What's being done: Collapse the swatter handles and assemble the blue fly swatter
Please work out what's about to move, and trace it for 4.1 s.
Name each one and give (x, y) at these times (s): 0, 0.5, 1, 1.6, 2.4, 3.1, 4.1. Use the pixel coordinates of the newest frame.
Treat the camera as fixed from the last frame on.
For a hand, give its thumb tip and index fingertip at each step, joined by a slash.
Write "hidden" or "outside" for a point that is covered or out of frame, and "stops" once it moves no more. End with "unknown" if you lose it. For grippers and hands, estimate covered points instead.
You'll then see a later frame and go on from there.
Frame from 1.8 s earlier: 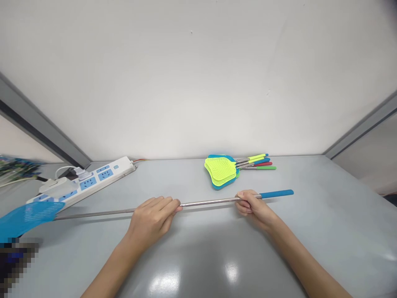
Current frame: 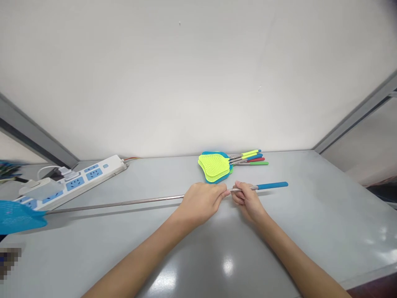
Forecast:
blue telescopic fly swatter: (141, 201) (140, 204) (139, 205) (141, 206) (152, 208) (203, 182) (215, 198)
left hand: (227, 192)/(217, 201) (225, 192)/(215, 201) (224, 191)/(215, 200) (226, 192)/(216, 200) (223, 193)/(216, 204) (203, 183)/(200, 188) (186, 203)/(189, 204)
right hand: (235, 182)/(246, 196) (239, 180)/(250, 195) (244, 178)/(255, 192) (247, 178)/(257, 193) (265, 171)/(266, 187) (254, 172)/(258, 182) (225, 188)/(220, 196)

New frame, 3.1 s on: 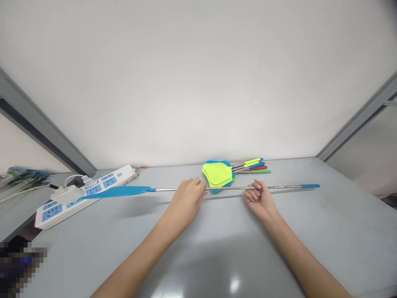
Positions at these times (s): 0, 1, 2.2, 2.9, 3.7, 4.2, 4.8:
blue telescopic fly swatter: (208, 189) (219, 204) (223, 205) (221, 205) (215, 208) (222, 204) (225, 206)
left hand: (208, 190)/(205, 195) (192, 208)/(195, 210) (195, 214)/(181, 227) (193, 211)/(185, 224) stops
right hand: (256, 179)/(260, 189) (228, 194)/(224, 202) (236, 189)/(231, 201) (234, 190)/(229, 201) (229, 193)/(231, 209) stops

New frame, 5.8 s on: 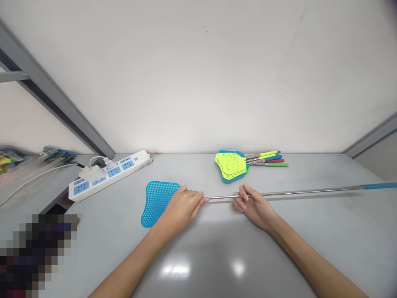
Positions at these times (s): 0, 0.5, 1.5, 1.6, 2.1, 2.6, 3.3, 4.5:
blue telescopic fly swatter: (243, 196) (247, 202) (254, 190) (253, 191) (247, 191) (241, 194) (243, 197) (250, 194)
left hand: (208, 200)/(198, 208) (215, 206)/(207, 213) (204, 196)/(207, 196) (202, 194)/(202, 196) (198, 193)/(194, 200) (200, 197)/(194, 209) (206, 202)/(202, 214) (205, 203)/(212, 196)
right hand: (246, 184)/(249, 200) (238, 192)/(240, 208) (248, 185)/(246, 191) (249, 184)/(247, 192) (251, 180)/(242, 190) (248, 181)/(243, 194) (240, 187)/(236, 200) (242, 184)/(236, 196)

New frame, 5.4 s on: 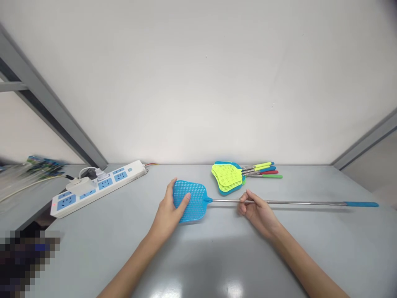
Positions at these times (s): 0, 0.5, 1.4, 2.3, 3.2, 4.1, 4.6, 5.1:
left hand: (188, 195)/(178, 180) (190, 197)/(179, 181) (195, 201)/(180, 182) (194, 200)/(180, 181) (190, 197)/(184, 181) (193, 200)/(195, 188) (190, 197)/(191, 188) (187, 196)/(185, 189)

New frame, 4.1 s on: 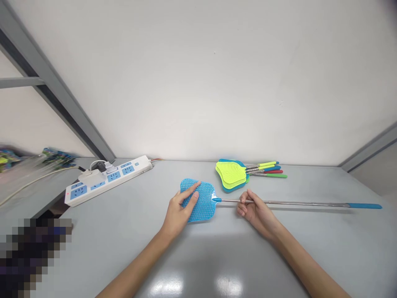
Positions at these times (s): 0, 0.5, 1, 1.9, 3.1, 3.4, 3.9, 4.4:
blue telescopic fly swatter: (262, 202) (264, 203) (264, 202) (261, 202) (263, 202) (251, 194) (245, 196) (240, 200)
left hand: (197, 195)/(199, 184) (195, 192)/(195, 183) (192, 191)/(189, 183) (192, 191)/(189, 183) (196, 193)/(194, 182) (189, 185)/(186, 175) (181, 188)/(176, 182) (204, 214)/(204, 211)
right hand: (250, 191)/(245, 202) (250, 191)/(245, 203) (249, 191)/(244, 203) (249, 191)/(244, 203) (249, 191)/(243, 201) (258, 185)/(253, 192) (265, 185)/(260, 193) (263, 186)/(257, 196)

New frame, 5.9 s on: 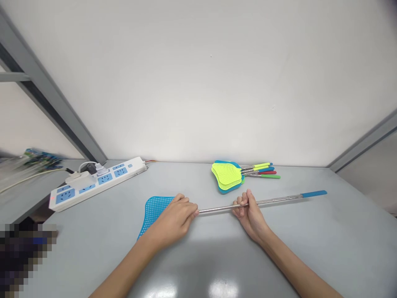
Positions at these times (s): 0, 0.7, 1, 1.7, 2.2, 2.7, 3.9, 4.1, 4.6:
blue telescopic fly swatter: (228, 208) (228, 207) (228, 208) (228, 207) (226, 207) (221, 202) (225, 204) stops
left hand: (197, 212)/(191, 224) (196, 210)/(190, 222) (197, 211)/(190, 222) (199, 210)/(192, 221) (199, 210)/(193, 221) (194, 207)/(189, 218) (199, 209)/(197, 218) (200, 209)/(196, 218) (199, 208)/(193, 216)
right hand: (249, 190)/(246, 206) (246, 191)/(243, 205) (244, 193)/(242, 207) (243, 191)/(241, 206) (241, 192)/(239, 205) (236, 187)/(232, 201) (233, 188)/(229, 204) stops

